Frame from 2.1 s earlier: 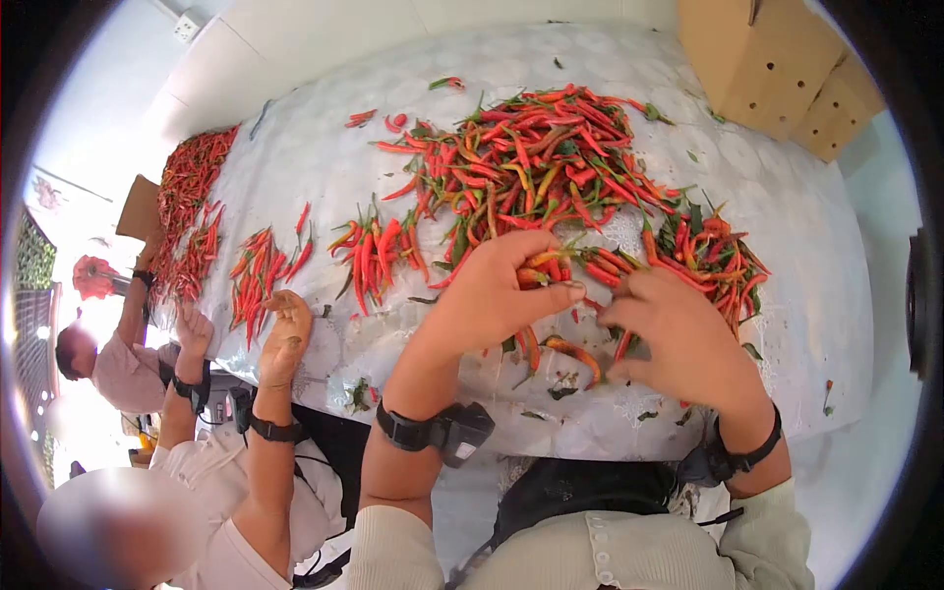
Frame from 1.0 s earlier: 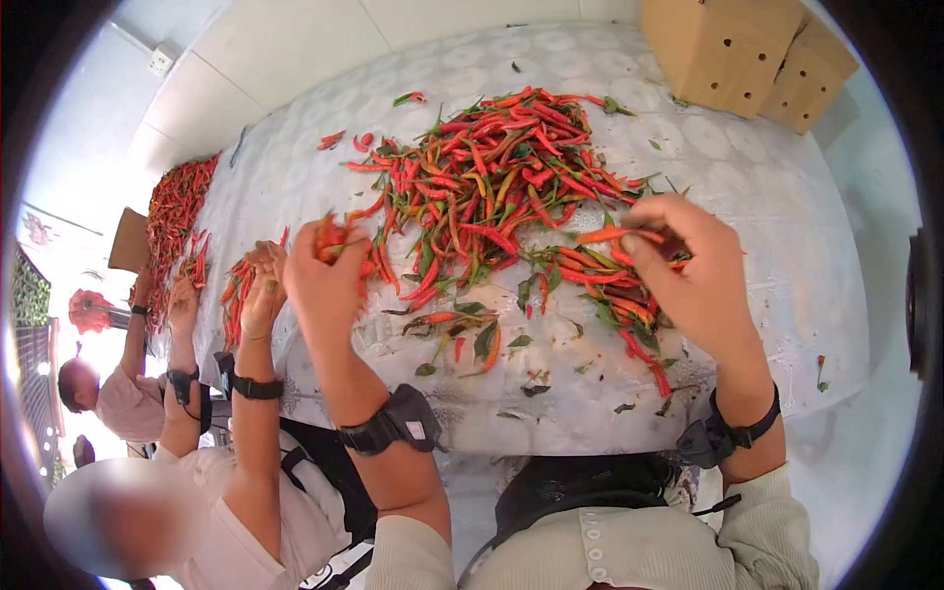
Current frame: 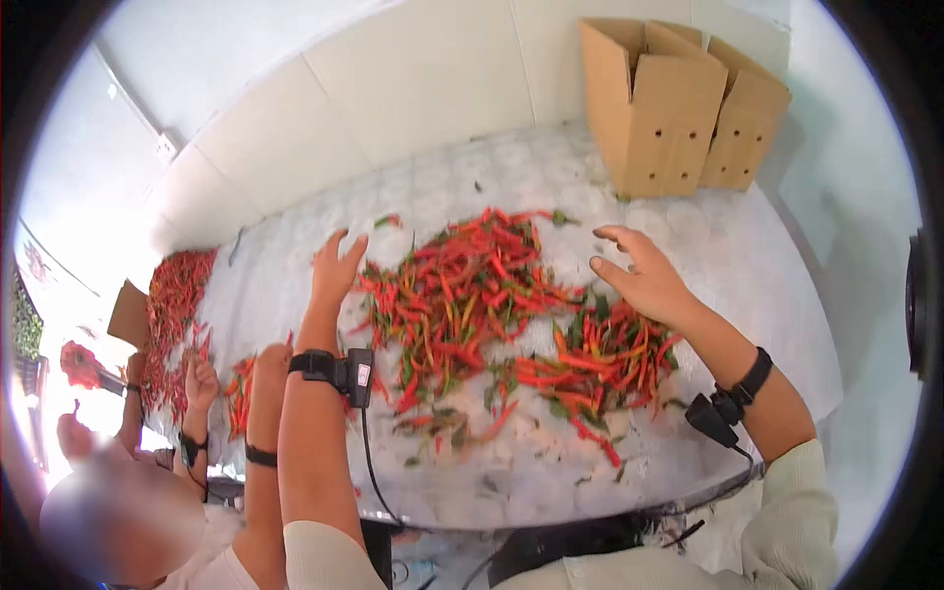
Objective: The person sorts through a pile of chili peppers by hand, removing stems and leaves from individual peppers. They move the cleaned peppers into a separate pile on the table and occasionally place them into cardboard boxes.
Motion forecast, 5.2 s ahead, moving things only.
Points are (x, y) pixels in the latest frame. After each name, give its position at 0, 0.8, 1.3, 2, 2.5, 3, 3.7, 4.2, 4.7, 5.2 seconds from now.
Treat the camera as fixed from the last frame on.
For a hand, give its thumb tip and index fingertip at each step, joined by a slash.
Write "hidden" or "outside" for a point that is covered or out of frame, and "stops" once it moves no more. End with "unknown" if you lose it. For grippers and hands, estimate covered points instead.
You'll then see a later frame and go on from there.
large pile of chili peppers: (465, 295) (466, 302) (489, 344) (502, 338) (520, 367) (547, 382) (524, 363) stops
left hand: (362, 238)/(341, 231) (434, 241)/(439, 234) (424, 258)/(428, 243) (386, 245)/(388, 240) (474, 302)/(476, 294) (493, 380)/(480, 338) (446, 369)/(442, 363) (454, 345)/(452, 336) (506, 387)/(511, 366) (504, 380)/(489, 356)
right hand: (595, 265)/(600, 234) (457, 234)/(456, 227) (543, 286)/(527, 270) (494, 256)/(481, 245) (515, 317)/(502, 301) (580, 348)/(563, 333) (555, 343)/(554, 330) (564, 361)/(565, 346) (533, 377)/(536, 362) (573, 350)/(576, 333)

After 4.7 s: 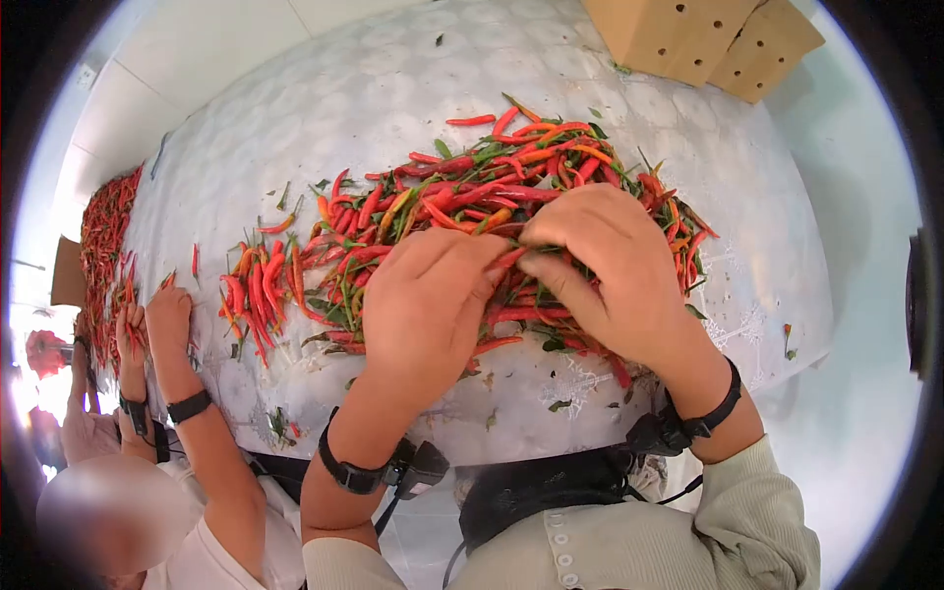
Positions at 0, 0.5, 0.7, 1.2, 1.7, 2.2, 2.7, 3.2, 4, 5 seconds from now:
bunch of green and orange chilies: hidden hidden (497, 268) (371, 216) (376, 226) (468, 265) (380, 229) (444, 271) (415, 227) (459, 258)
left hand: (490, 273)/(499, 239) (488, 262)/(465, 223) (500, 269)/(491, 215) (390, 223)/(384, 203) (386, 226)/(395, 212) (507, 296)/(483, 238) (391, 236)/(413, 221) (477, 279)/(468, 258) (408, 218)/(433, 221) (452, 246)/(480, 246)
right hand: (533, 257)/(543, 233) (592, 222)/(599, 196) (551, 275)/(542, 245) (528, 290)/(500, 258) (540, 300)/(524, 279) (512, 289)/(510, 265) (538, 333)/(511, 320) (627, 188)/(646, 135) (560, 324)/(542, 293) (532, 314)/(527, 290)

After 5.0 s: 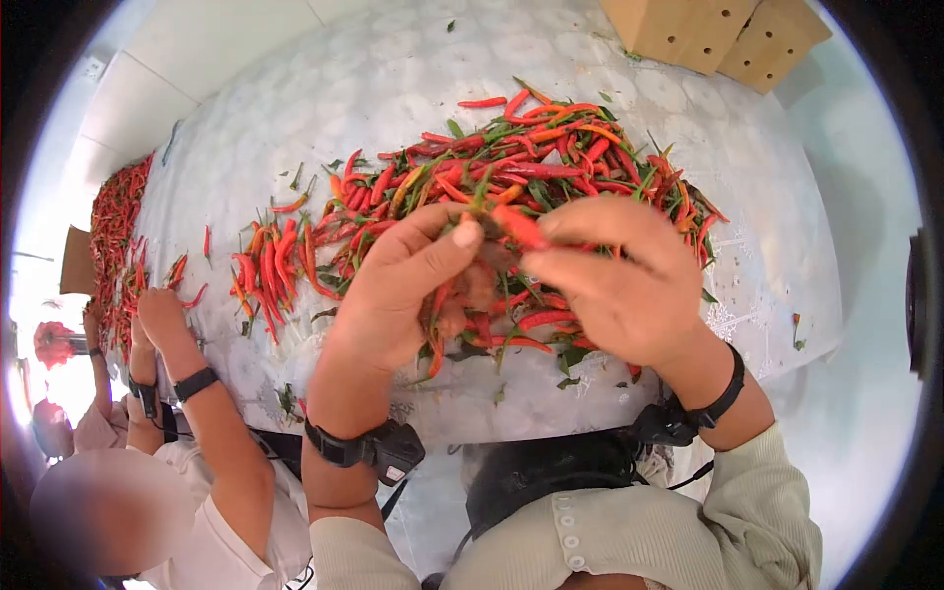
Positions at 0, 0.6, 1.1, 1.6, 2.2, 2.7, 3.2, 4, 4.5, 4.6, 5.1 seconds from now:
large pile of chili peppers: (516, 199) (516, 199) (516, 199) (516, 199) (516, 199) (516, 199) (516, 199) (516, 199) (516, 232) (524, 228) (569, 226)
bunch of green and orange chilies: (469, 229) (459, 239) (467, 240) (374, 210) (383, 205) (421, 214) (497, 239) (213, 273) (216, 298) stops
left hand: (462, 215)/(489, 218) (475, 246)/(485, 219) (476, 251)/(478, 193) (390, 211)/(389, 178) (398, 210)/(400, 181) (431, 212)/(446, 197) (514, 244)/(491, 201) (229, 269)/(214, 263) (381, 183)/(341, 158) (388, 174)/(353, 156) (470, 176)/(436, 145)
right hand: (540, 282)/(535, 256) (596, 212)/(599, 173) (563, 188)/(569, 174) (651, 143)/(644, 125) (654, 136)/(645, 133) (655, 250)/(648, 228) (530, 281)/(525, 254) (640, 160)/(646, 137) (638, 142)/(651, 115) (637, 137)/(650, 112) (640, 148)/(634, 134)

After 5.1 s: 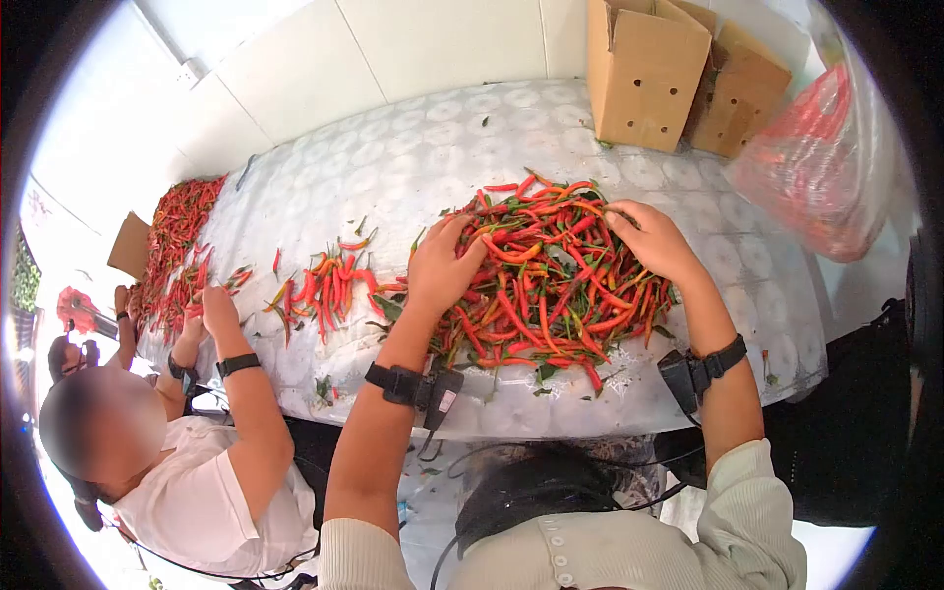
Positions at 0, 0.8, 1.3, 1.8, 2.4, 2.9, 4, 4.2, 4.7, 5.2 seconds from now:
large pile of chili peppers: (546, 273) (576, 281) (601, 283) (608, 295) (568, 302) (574, 288) (585, 286) stops
bunch of red and orange chilies: hidden hidden hidden hidden hidden hidden hidden hidden (496, 296) (490, 264)
left hand: (484, 238)/(464, 215) (473, 174)/(465, 163) (571, 197)/(573, 191) (548, 187)/(545, 179) (401, 357)/(379, 302) (484, 333)/(495, 294) (529, 284)/(532, 255) (484, 255)/(484, 231) (492, 306)/(496, 280) (493, 272)/(495, 262)
right hand: (606, 218)/(608, 209) (647, 220)/(649, 206) (638, 225)/(642, 201) (654, 227)/(650, 222) (587, 341)/(581, 280) (563, 338)/(546, 317) (665, 257)/(668, 232) (601, 267)/(602, 253) (584, 282)/(588, 269) (565, 280)/(556, 260)

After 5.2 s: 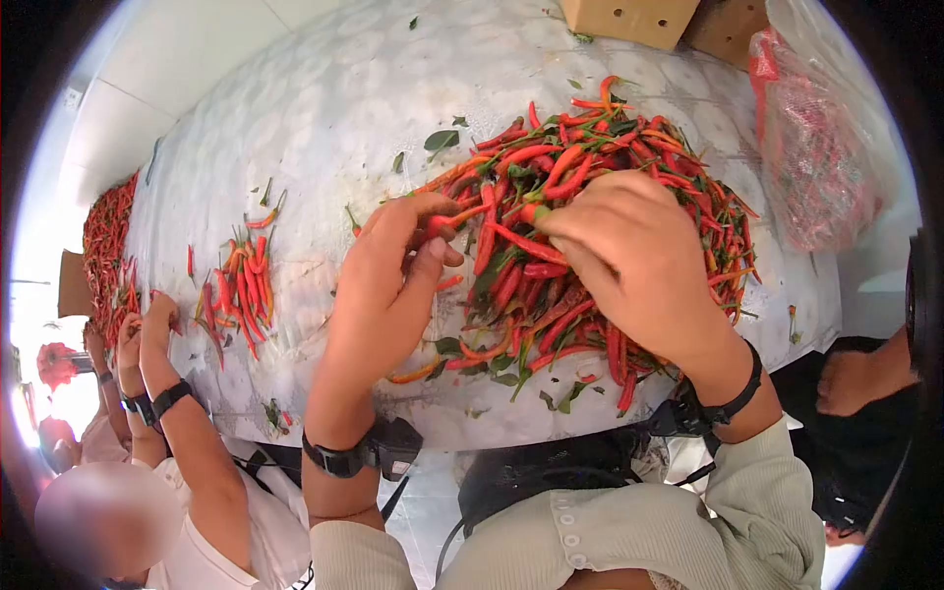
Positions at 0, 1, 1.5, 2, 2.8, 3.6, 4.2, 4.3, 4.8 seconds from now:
bunch of red and orange chilies: (440, 229) (451, 226) (413, 235) (446, 242) (461, 248) (409, 240) (412, 253) (410, 255) (410, 246)
left hand: (447, 242)/(448, 222) (491, 238)/(491, 226) (466, 231)/(448, 204) (465, 233)/(481, 240) (515, 289)/(483, 221) (420, 210)/(431, 209) (391, 196)/(429, 229) (384, 183)/(423, 216) (384, 189)/(423, 210)
right hand: (565, 246)/(549, 218) (564, 247)/(550, 196) (568, 264)/(569, 230) (576, 189)/(564, 149) (528, 273)/(518, 243) (597, 175)/(597, 148) (548, 242)/(545, 210) (555, 243)/(550, 209) (559, 227)/(561, 185)

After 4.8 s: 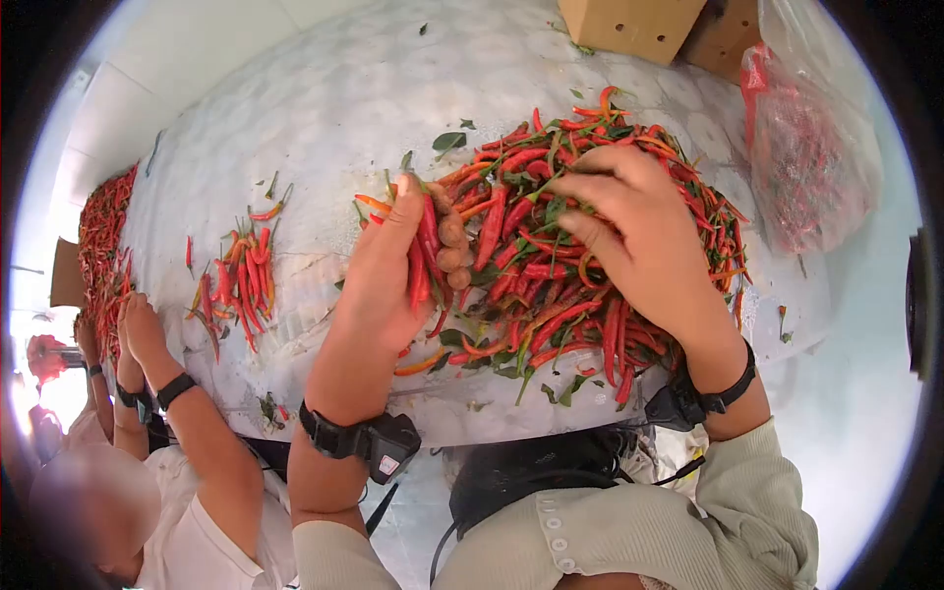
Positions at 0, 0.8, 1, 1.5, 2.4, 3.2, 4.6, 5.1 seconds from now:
bunch of red and orange chilies: (419, 239) (271, 201) (246, 225) (277, 263) (277, 263) (277, 263) (277, 263) hidden
handful of red chilies: hidden hidden hidden (465, 213) (458, 207) (492, 225) (198, 225) (284, 242)
left hand: (400, 179)/(437, 201) (307, 190)/(279, 194) (261, 222)/(230, 220) (486, 218)/(463, 191) (454, 222)/(452, 210) (500, 240)/(475, 206) (215, 208)/(179, 208) (406, 306)/(414, 271)
right hand: (565, 221)/(567, 182) (545, 340)/(529, 296) (550, 329)/(537, 300) (596, 213)/(591, 176) (568, 249)/(548, 223) (587, 248)/(587, 237) (559, 271)/(547, 248) (560, 268)/(551, 246)

